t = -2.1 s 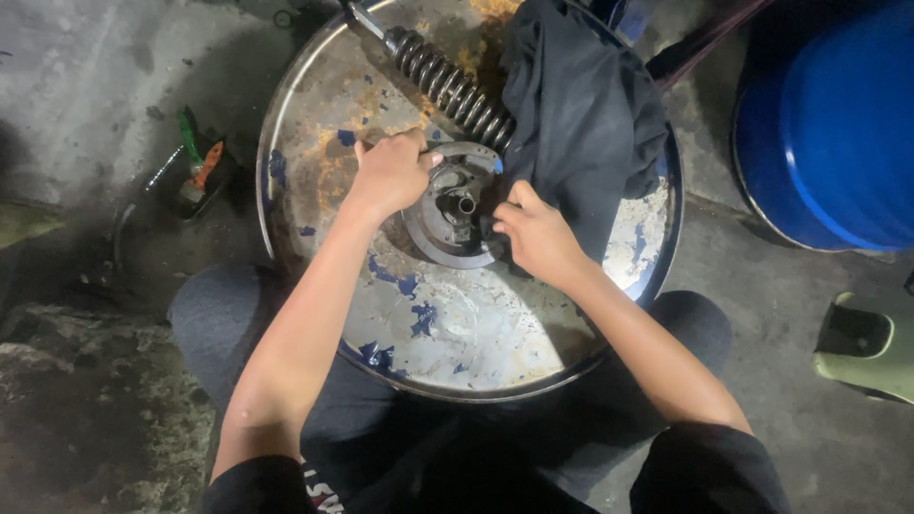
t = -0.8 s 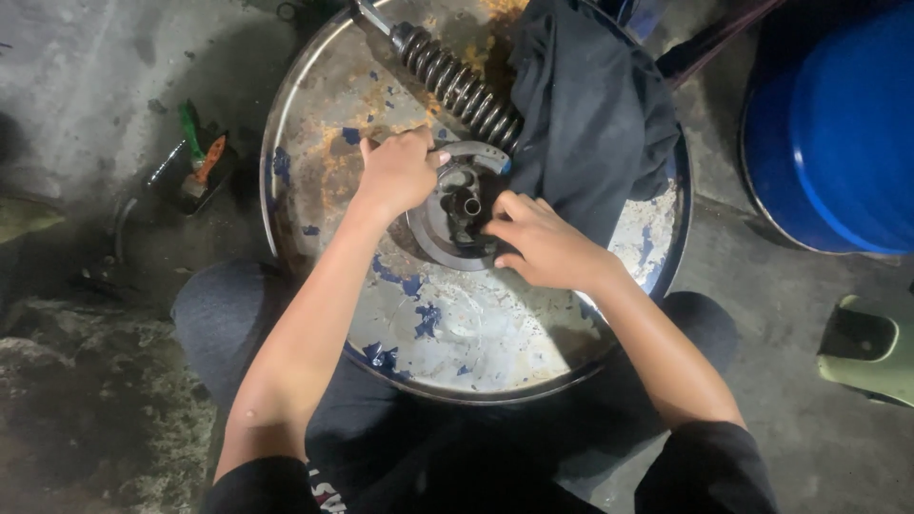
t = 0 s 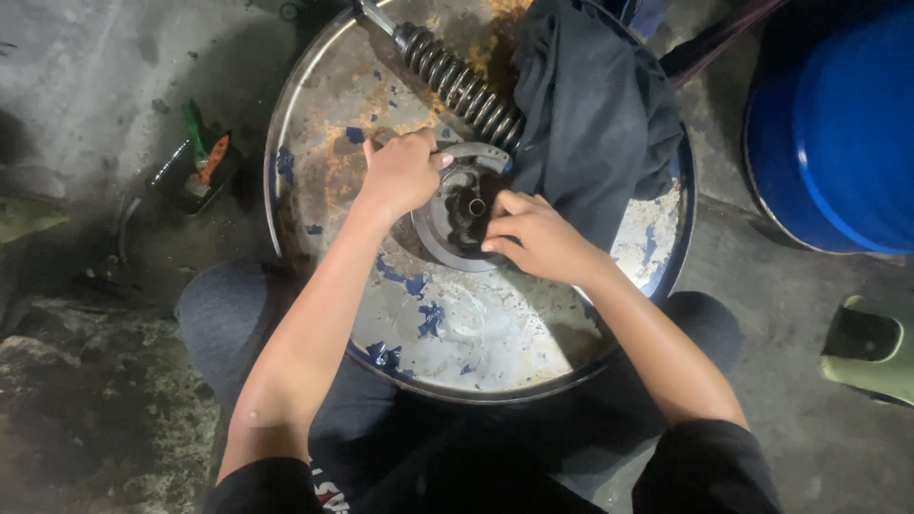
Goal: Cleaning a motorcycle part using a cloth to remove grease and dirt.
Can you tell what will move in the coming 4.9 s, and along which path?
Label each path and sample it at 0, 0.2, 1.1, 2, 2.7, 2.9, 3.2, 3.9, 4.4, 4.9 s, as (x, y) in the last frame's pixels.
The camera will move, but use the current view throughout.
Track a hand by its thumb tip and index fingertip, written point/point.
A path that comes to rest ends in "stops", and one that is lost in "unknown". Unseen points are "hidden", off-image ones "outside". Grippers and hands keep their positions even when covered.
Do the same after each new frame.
right hand: (484, 251)/(492, 251) (485, 253)/(493, 243) (548, 245)/(543, 245) (518, 244)/(514, 239) (514, 231)/(513, 221) (515, 232)/(514, 225) (548, 267)/(542, 266) (470, 254)/(469, 253) (497, 250)/(506, 257) (511, 213)/(515, 206)

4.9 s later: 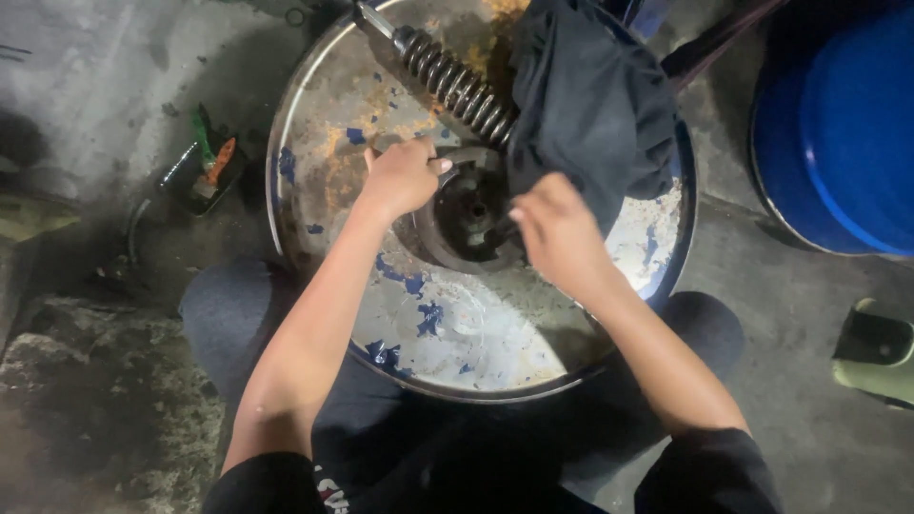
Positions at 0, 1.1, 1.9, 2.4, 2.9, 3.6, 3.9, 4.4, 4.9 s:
left hand: (444, 163)/(431, 168) (416, 161)/(419, 148) (410, 173)/(425, 170) (408, 175)/(425, 165) (415, 176)/(430, 171) (418, 174)/(428, 168) (419, 174)/(426, 167) (422, 172)/(429, 170) (423, 172)/(417, 161)
right hand: (512, 211)/(516, 205) (477, 183)/(452, 146) (465, 175)/(458, 161) (474, 187)/(458, 154) (468, 178)/(460, 158) (468, 165)/(467, 164) (529, 159)/(518, 142) (537, 139)/(547, 119) (510, 178)/(500, 151)

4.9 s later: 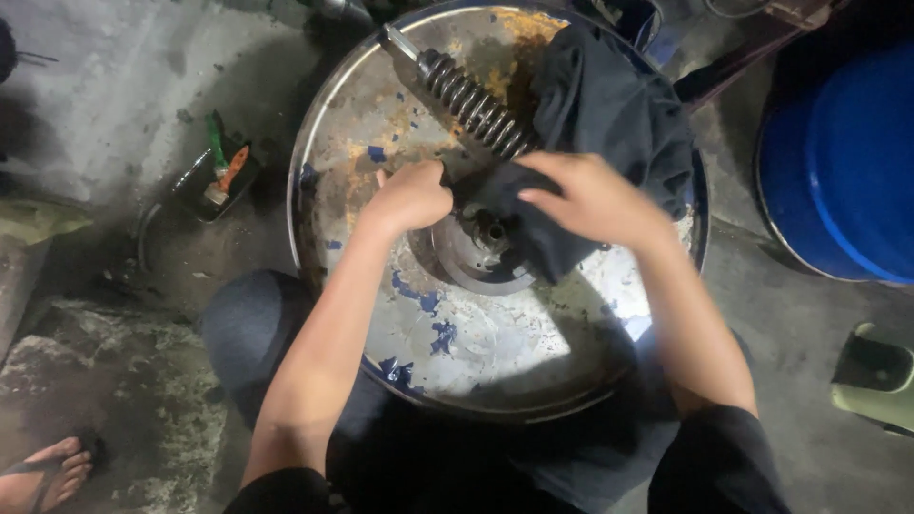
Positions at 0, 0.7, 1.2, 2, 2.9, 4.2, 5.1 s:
round metal drum brake panel: (491, 231) (489, 229) (490, 230) (488, 231) (469, 235) stops
right hand: (527, 197)/(516, 171) (578, 275)/(584, 241) (578, 286)/(575, 269) (576, 255)/(575, 244) (474, 177)/(472, 169) (467, 197)/(473, 194) (468, 205)/(471, 200)

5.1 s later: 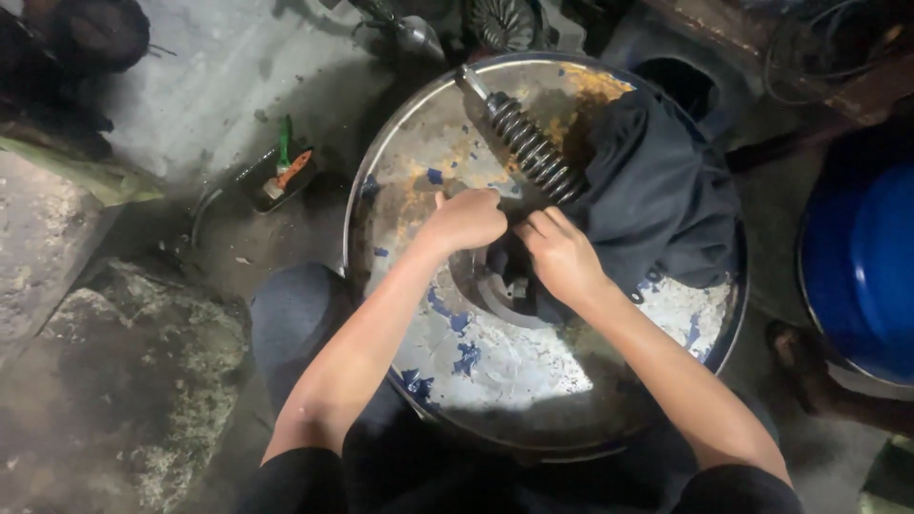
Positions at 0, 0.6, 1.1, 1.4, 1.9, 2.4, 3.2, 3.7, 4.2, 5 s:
dark grey cloth: (650, 203) (656, 202) (665, 208) (658, 225) (653, 224) (655, 223) stops
round metal drum brake panel: (510, 270) (512, 270) (524, 262) (528, 260) stops
right hand: (518, 235)/(521, 230) (521, 234)/(526, 234) (622, 329)/(609, 328) (631, 374)/(624, 353) (589, 363)/(603, 361) (592, 354)/(604, 360) (661, 294)/(642, 291) (638, 319)/(620, 313) (633, 286)/(620, 292) (630, 328)/(616, 316)

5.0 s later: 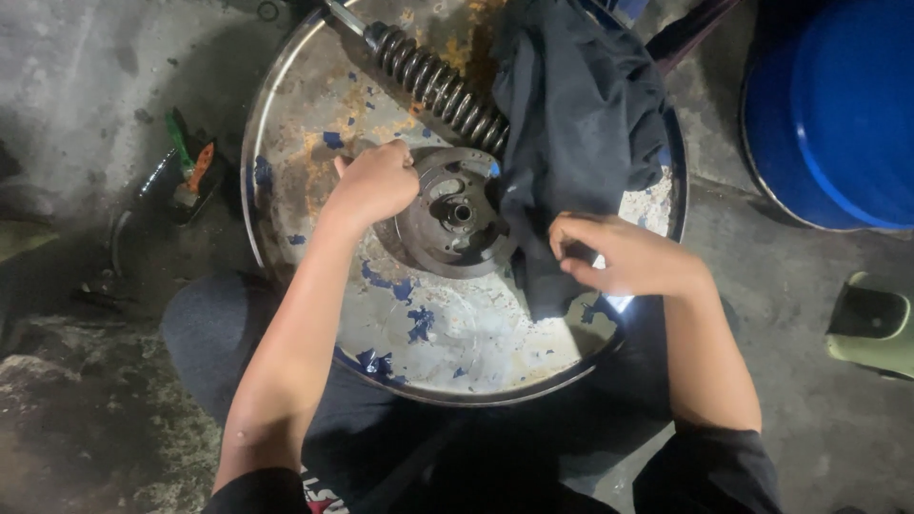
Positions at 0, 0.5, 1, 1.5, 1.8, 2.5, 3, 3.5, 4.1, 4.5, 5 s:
dark grey cloth: (574, 140) (577, 146) (580, 145) (583, 146) (581, 142) (615, 121) (573, 100) stops
left hand: (404, 176)/(406, 165) (409, 175)/(408, 161) (409, 173)/(408, 164) (412, 172)/(410, 164) (415, 176)/(409, 168) (411, 173)/(405, 175) (419, 171)/(404, 167) (425, 170)/(406, 170) (416, 175)/(406, 170) stops
right hand: (568, 263)/(553, 254) (561, 309)/(533, 279) (561, 303)/(572, 299) (552, 296)/(537, 285) (552, 301)/(557, 298) (767, 131)/(771, 112) (510, 185)/(495, 163) (495, 194)/(500, 158) (488, 164)/(496, 150) (492, 170)/(495, 158) (488, 166)/(492, 167)

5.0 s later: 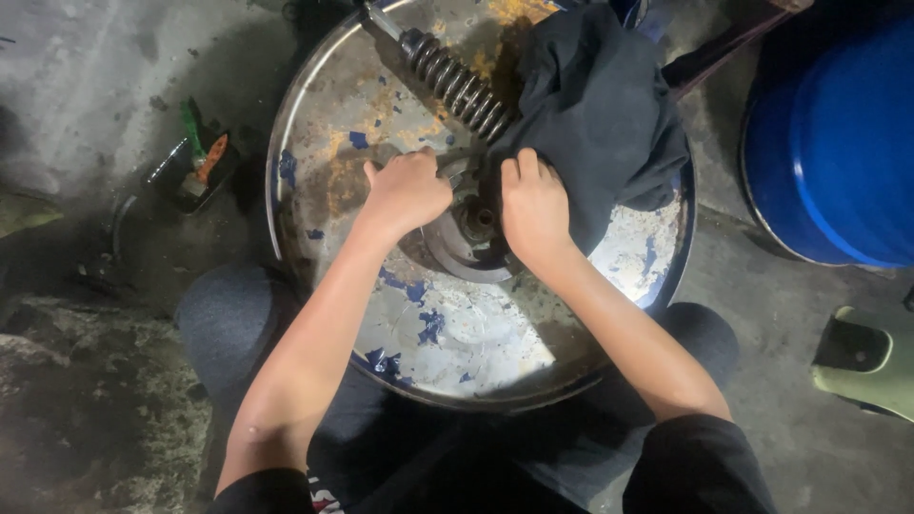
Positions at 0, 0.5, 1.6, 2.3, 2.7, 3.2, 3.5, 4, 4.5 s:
dark grey cloth: (596, 121) (599, 121) (605, 149) (600, 145) (604, 145) (601, 136) stops
right hand: (509, 177)/(513, 178) (511, 177)/(515, 180) (615, 267)/(636, 250) (528, 284)/(557, 257) (544, 269)/(558, 268) (511, 223)/(515, 225) (506, 226)/(533, 195) (515, 215)/(532, 187) (520, 201)/(527, 186)

